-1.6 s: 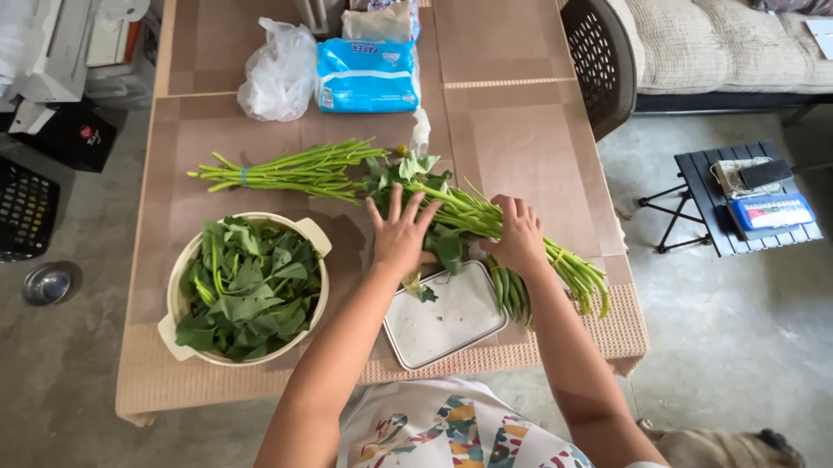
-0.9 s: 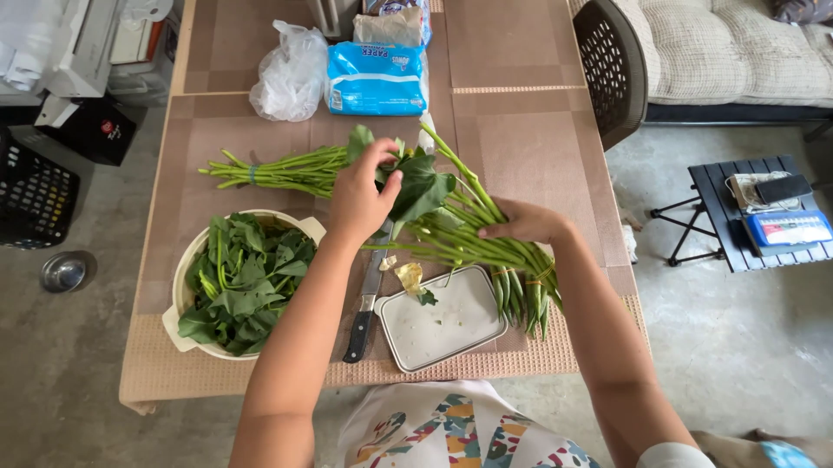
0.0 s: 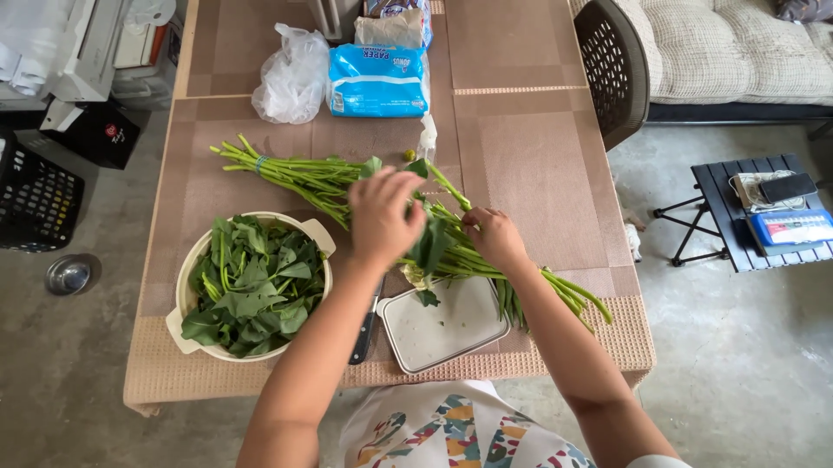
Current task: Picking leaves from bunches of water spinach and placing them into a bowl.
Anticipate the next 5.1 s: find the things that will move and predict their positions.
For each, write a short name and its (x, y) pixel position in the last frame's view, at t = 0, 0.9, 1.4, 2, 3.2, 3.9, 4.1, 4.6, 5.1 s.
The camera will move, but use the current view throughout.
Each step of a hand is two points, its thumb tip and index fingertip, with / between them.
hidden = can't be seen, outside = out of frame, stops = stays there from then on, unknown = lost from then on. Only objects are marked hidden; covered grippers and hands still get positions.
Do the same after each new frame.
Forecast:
leafy water spinach bunch with yellow band: (471, 251) (472, 256) (468, 255) (466, 255) (471, 260) (464, 259) (460, 258) (382, 268) (382, 268)
handful of broad water spinach leaves: hidden (429, 282) (401, 246) (407, 245) hidden (419, 272) (416, 266) (308, 278) (243, 300)
left hand: (411, 202)/(415, 178) (456, 236)/(454, 239) (416, 190)/(406, 192) (416, 225)/(405, 210) (449, 238)/(449, 235) (443, 234)/(442, 243) (425, 209)/(427, 224) (296, 230)/(305, 235) (259, 251)/(166, 235)
right hand: (467, 228)/(467, 220) (476, 237)/(477, 224) (457, 229)/(447, 218) (438, 227)/(435, 212) unknown

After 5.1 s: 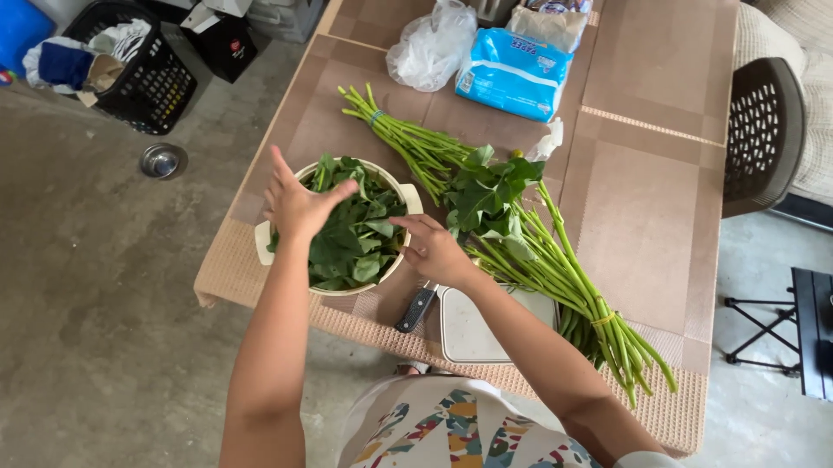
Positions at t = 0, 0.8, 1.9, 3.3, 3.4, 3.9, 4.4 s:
leafy water spinach bunch with yellow band: (544, 263) (583, 269) (577, 280) (545, 263) stops
water spinach leaf sprig: hidden hidden (480, 238) (335, 214) (335, 219) (343, 238) (358, 239)
left hand: (361, 196)/(285, 152) (538, 224)/(545, 217) (555, 246)/(548, 249) (323, 198)/(308, 183) (317, 206)/(309, 198) (319, 214)/(318, 211) (351, 167)/(346, 163)
right hand: (404, 256)/(389, 221) (576, 239)/(570, 231) (563, 261)/(571, 257) (374, 255)/(367, 222) (370, 256)/(364, 224) (360, 268)/(370, 236) (440, 249)/(436, 232)

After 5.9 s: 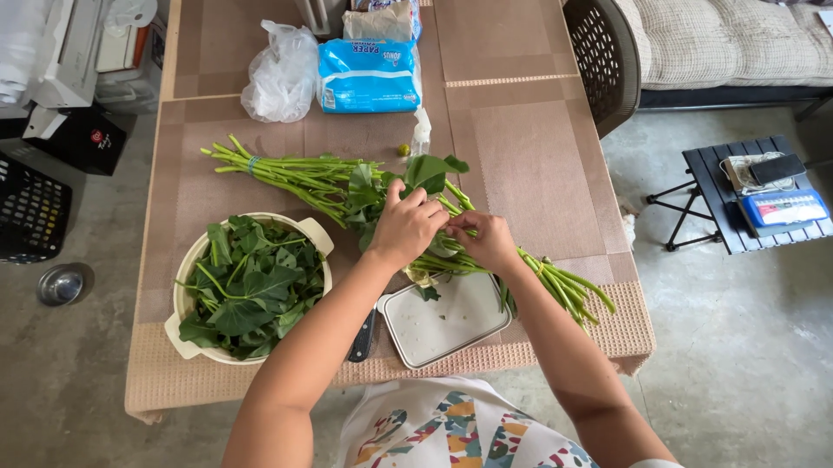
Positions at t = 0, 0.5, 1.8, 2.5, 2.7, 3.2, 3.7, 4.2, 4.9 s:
handful of water spinach leaves: hidden (381, 194) (413, 235) (415, 253) (418, 254) (410, 229) (390, 213) (274, 282) (265, 285)
left hand: (439, 218)/(441, 219) (434, 213)/(426, 224) (445, 216)/(441, 210) (441, 218)/(434, 223) (441, 216)/(431, 225) (429, 177)/(420, 185) (369, 139)/(376, 147) (228, 211)/(239, 216) (273, 263)/(236, 261)
right hand: (452, 230)/(452, 223) (449, 232)/(456, 227) (455, 217)/(451, 221) (449, 225)/(446, 215) (446, 227)/(444, 220) (444, 215)/(443, 207) (447, 206)/(446, 197) (335, 249)/(320, 223) (294, 321)/(284, 299)

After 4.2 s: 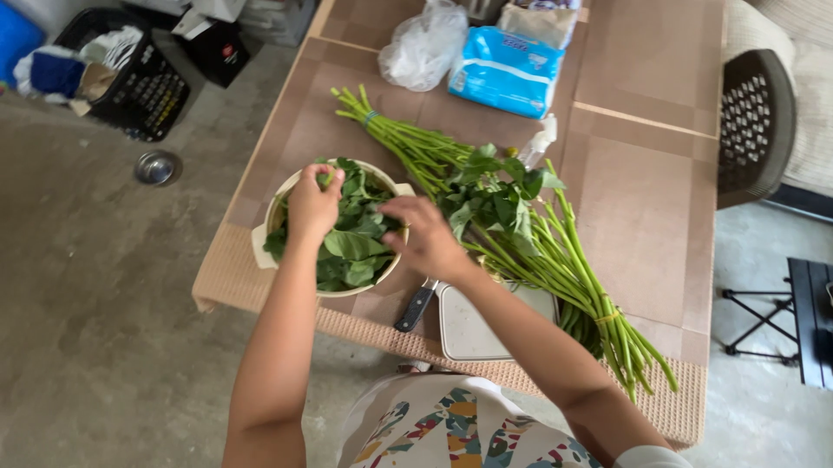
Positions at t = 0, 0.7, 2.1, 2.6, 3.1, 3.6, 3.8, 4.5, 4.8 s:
left hand: (332, 157)/(338, 166) (346, 219)/(312, 206) (539, 242)/(538, 237) (544, 253)/(538, 252) (540, 228)/(529, 227) (530, 242)/(516, 230) (525, 245)/(537, 235) (526, 241)/(519, 239) (519, 243)/(514, 240)
right hand: (417, 225)/(413, 195) (351, 279)/(347, 255) (545, 259)/(546, 244) (542, 261)/(549, 256) (543, 257)/(547, 252) (522, 248)/(527, 239) (530, 243)/(530, 237) (531, 246)/(532, 240) (536, 251)/(532, 241)

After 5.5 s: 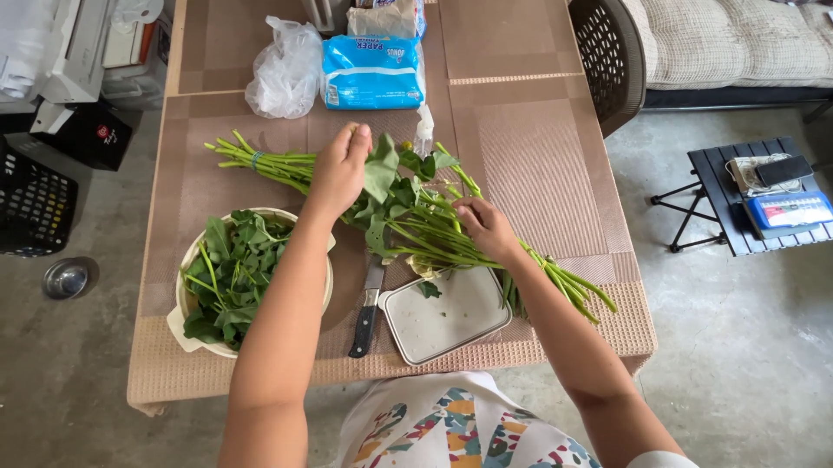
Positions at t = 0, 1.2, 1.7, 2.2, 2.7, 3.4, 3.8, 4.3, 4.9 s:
handful of water spinach sprigs: (377, 175) (387, 233) (414, 246) (328, 171) (239, 240) (241, 278) (244, 277) (210, 267) (210, 267)
left hand: (369, 133)/(371, 157) (446, 225)/(449, 222) (433, 220)/(438, 215) (304, 116)/(318, 121) (223, 196)/(223, 195) (312, 302)/(265, 247) (293, 295)/(215, 232) (366, 218)/(362, 213) (422, 196)/(435, 188)
right hand: (460, 210)/(457, 207) (461, 225)/(460, 228) (458, 234)/(455, 223) (434, 232)/(433, 219) (308, 273)/(295, 230) (305, 309)/(277, 244) (336, 275)/(317, 214) (413, 225)/(410, 224) (475, 210)/(469, 209)

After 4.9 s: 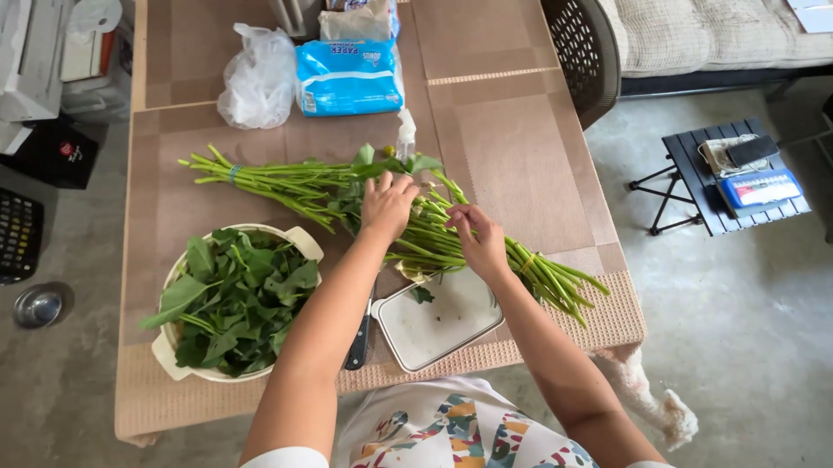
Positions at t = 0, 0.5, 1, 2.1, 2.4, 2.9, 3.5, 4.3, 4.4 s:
small cluster of water spinach leaves: hidden hidden (448, 160) (468, 159) (467, 157) (464, 166) (468, 188) (462, 160) (468, 163)
dark green water spinach sprig: hidden hidden hidden hidden hidden (412, 247) (420, 237) (424, 239) (429, 229)
left hand: (404, 200)/(416, 191) (398, 205)/(400, 205) (409, 199)/(408, 189) (427, 200)/(435, 186) (426, 198)/(433, 189) (420, 195)/(429, 194) (425, 207)/(434, 206) (424, 201)/(426, 198) (421, 199)/(425, 197)
right hand: (458, 212)/(452, 212) (440, 209)/(432, 197) (441, 199)/(437, 189) (442, 198)/(437, 197) (444, 194)/(440, 193) (443, 199)/(441, 192) (442, 208)/(438, 198) (437, 201)/(437, 193) (438, 198)/(437, 190)

